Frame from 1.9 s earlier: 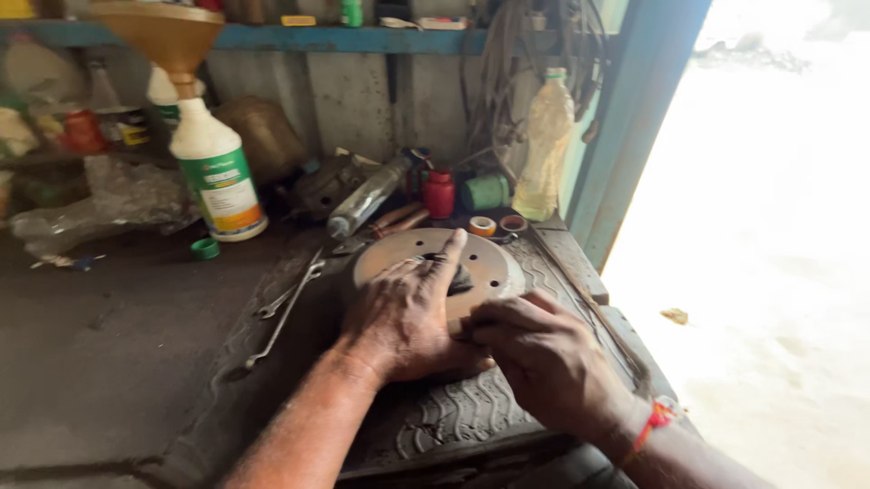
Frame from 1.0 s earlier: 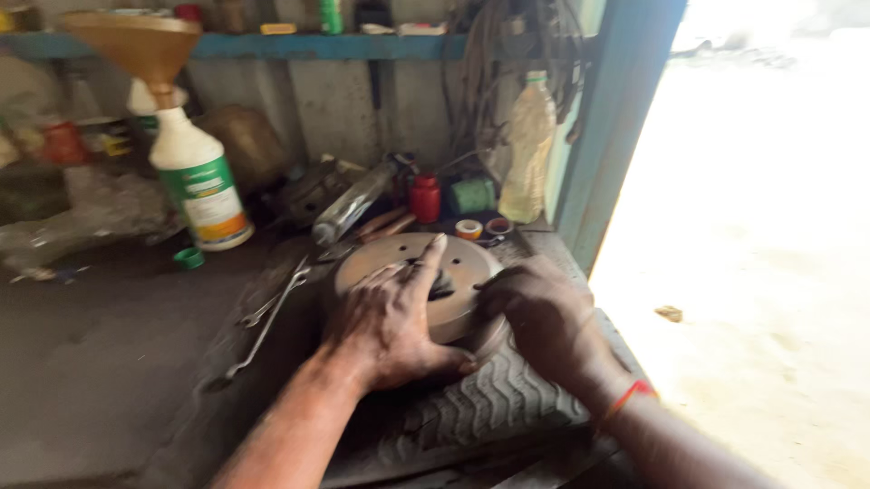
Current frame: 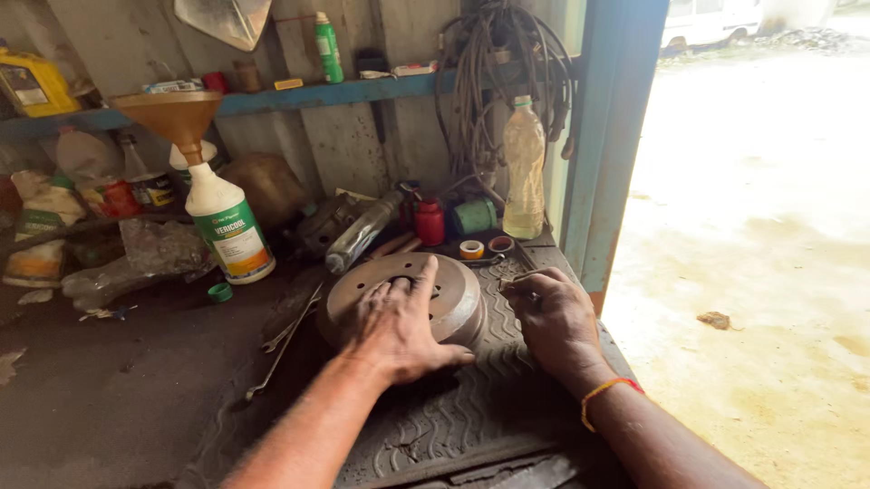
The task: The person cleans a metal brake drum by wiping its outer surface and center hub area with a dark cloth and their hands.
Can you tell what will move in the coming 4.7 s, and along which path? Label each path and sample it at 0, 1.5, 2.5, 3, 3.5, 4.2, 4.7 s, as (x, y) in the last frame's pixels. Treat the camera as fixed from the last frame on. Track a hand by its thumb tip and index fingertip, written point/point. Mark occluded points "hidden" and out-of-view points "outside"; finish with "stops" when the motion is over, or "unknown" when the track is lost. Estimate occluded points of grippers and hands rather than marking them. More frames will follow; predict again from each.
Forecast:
round metal brake drum: (405, 307) (415, 315) stops
dark cloth rag: (405, 285) (426, 299) (431, 307) (424, 301) (371, 275) (369, 281) (302, 256)
small piece of sandpaper: (511, 284) (451, 332) (443, 344) (439, 350) (484, 319) (419, 369) (527, 293)
left hand: (465, 362)/(424, 254) (454, 395)/(425, 265) (455, 399)/(429, 275) (418, 299)/(427, 288) (339, 264)/(348, 258) (329, 280)/(335, 260) (257, 250)/(260, 245)
right hand: (514, 295)/(507, 289) (471, 336)/(457, 328) (483, 313)/(464, 321) (474, 369)/(451, 363) (497, 324)/(479, 321) (461, 400)/(434, 387) (533, 299)/(532, 294)

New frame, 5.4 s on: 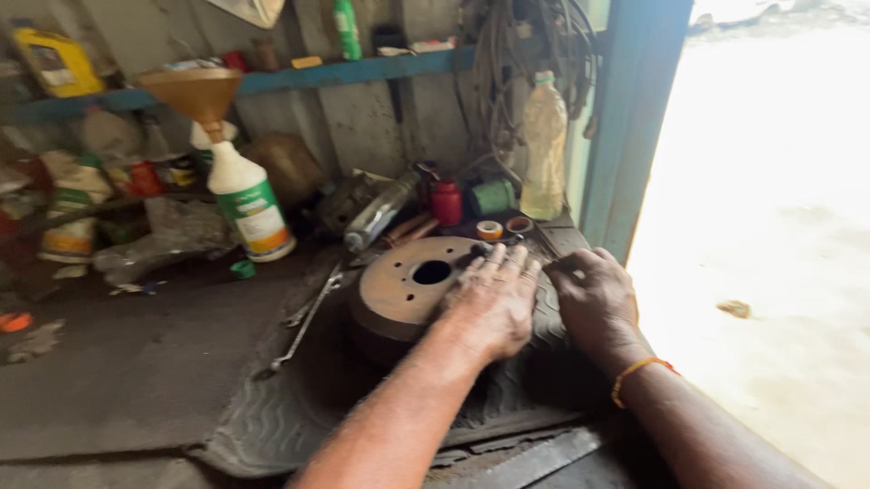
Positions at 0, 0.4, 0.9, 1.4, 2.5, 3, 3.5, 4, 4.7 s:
dark cloth rag: (478, 254) (443, 314) (389, 260) (458, 241) (447, 239) (423, 300) (414, 258) (408, 301) (440, 280)
small piece of sandpaper: (551, 266) (550, 264) (545, 264) (550, 263) (544, 264) (542, 265) (501, 274) stops
left hand: (521, 297)/(534, 256) (444, 340)/(454, 301) (398, 260)/(388, 248) (480, 241)/(471, 233) (495, 251)/(481, 229) (425, 310)/(423, 278) (434, 266)/(434, 248) (429, 330)/(435, 304) (490, 291)/(485, 268)
right hand: (552, 267)/(555, 266) (551, 266)/(551, 265) (546, 267)/(545, 264) (546, 265)/(544, 264) (547, 265)/(543, 262) (538, 267)/(537, 264) (509, 281)/(504, 272) stops

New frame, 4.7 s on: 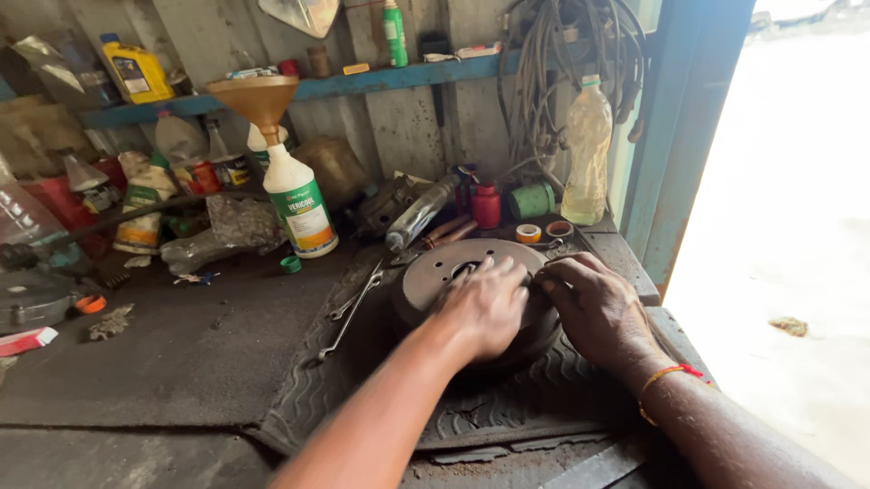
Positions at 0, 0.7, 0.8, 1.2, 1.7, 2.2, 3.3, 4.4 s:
dark cloth rag: (473, 276) (441, 251) (445, 249) (497, 287) (525, 246) (401, 261) (375, 272) (474, 316)
small piece of sandpaper: (540, 276) (539, 272) (541, 273) (552, 271) (589, 256) (578, 263) (566, 263) (584, 254)
left hand: (523, 289)/(518, 265) (495, 259)/(487, 238) (499, 252)/(489, 231) (531, 305)/(530, 266) (548, 261)/(553, 249) (421, 242)/(421, 257) (401, 255)/(386, 255) (504, 346)/(504, 288)
right hand: (547, 284)/(543, 272) (548, 280)/(544, 272) (549, 280)/(543, 272) (559, 270)/(559, 266) (591, 257)/(586, 259) (579, 261)/(579, 260) (567, 263)/(565, 264) (595, 252)/(589, 250)

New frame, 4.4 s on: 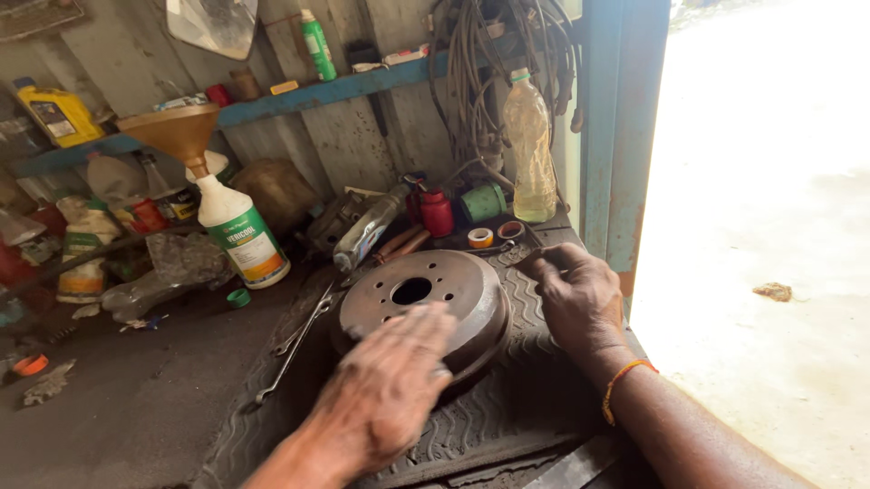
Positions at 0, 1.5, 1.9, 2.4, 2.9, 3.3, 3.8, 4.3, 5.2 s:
round metal brake drum: (420, 315) (420, 315) (414, 307) (404, 314) (405, 317) (400, 326) (421, 318) (421, 323) (426, 314)
dark cloth rag: (415, 346) (404, 310) (404, 308) (401, 309) (399, 309) (388, 312) (356, 290) (362, 297) (373, 306)
small piece of sandpaper: (530, 264) (498, 281) (489, 303) (493, 292) (464, 334) (454, 346) (415, 352) hidden hidden
left hand: (447, 374)/(444, 313) (459, 339)/(427, 251) (437, 306)/(420, 257) (425, 301)/(421, 260) (417, 298)/(417, 260) (395, 297)/(401, 260) (369, 288)/(363, 269) stops
right hand: (540, 261)/(537, 259) (511, 288)/(506, 280) (501, 308)/(495, 302) (497, 297)/(493, 297) (475, 340)/(462, 332) (471, 351)/(456, 351) (450, 391)/(427, 386) (460, 367)/(426, 364) (473, 353)/(439, 350)

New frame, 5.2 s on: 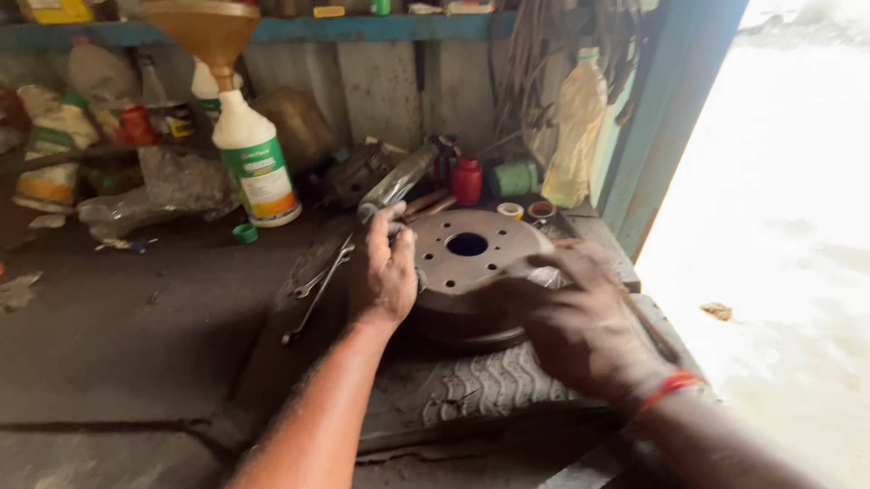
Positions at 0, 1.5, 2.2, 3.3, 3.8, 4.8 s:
dark cloth rag: (405, 255) (403, 236) (397, 230) stops
small piece of sandpaper: hidden (501, 289) (531, 256) (508, 267) (522, 284) (516, 289)
right hand: (533, 314)/(501, 306) (515, 329)/(504, 320) (535, 276)/(540, 257) (490, 329)/(504, 271) (530, 301)/(529, 288) (527, 287)/(532, 274)

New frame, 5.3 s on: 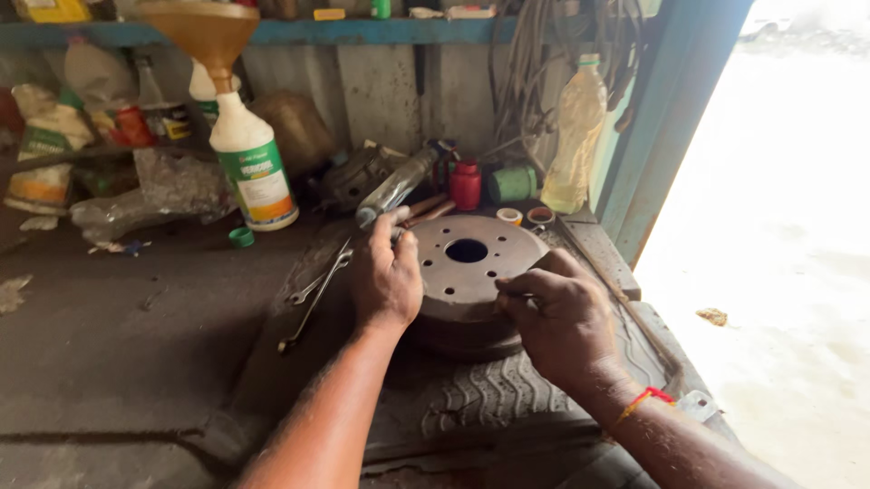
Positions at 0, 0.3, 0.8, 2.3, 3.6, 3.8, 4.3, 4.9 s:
dark cloth rag: (400, 238) (398, 241) (406, 237) (404, 231) (395, 281) (414, 283) (366, 251) (383, 280)
small piece of sandpaper: (500, 291) (512, 301) (475, 302) (552, 276) (573, 273) (576, 273) (571, 270) (566, 285)
left hand: (408, 235)/(406, 213) (407, 233)/(404, 212) (415, 229)/(412, 208) (408, 227)/(404, 204) (546, 287)/(495, 220) (566, 327)/(506, 218) (472, 344)/(474, 236) (515, 354)/(495, 226)
right hand: (508, 302)/(511, 289) (512, 296)/(514, 284) (496, 308)/(489, 299) (544, 280)/(546, 274) (586, 263)/(587, 247) (588, 261)/(590, 246) (585, 262)/(585, 246) (570, 267)/(571, 250)

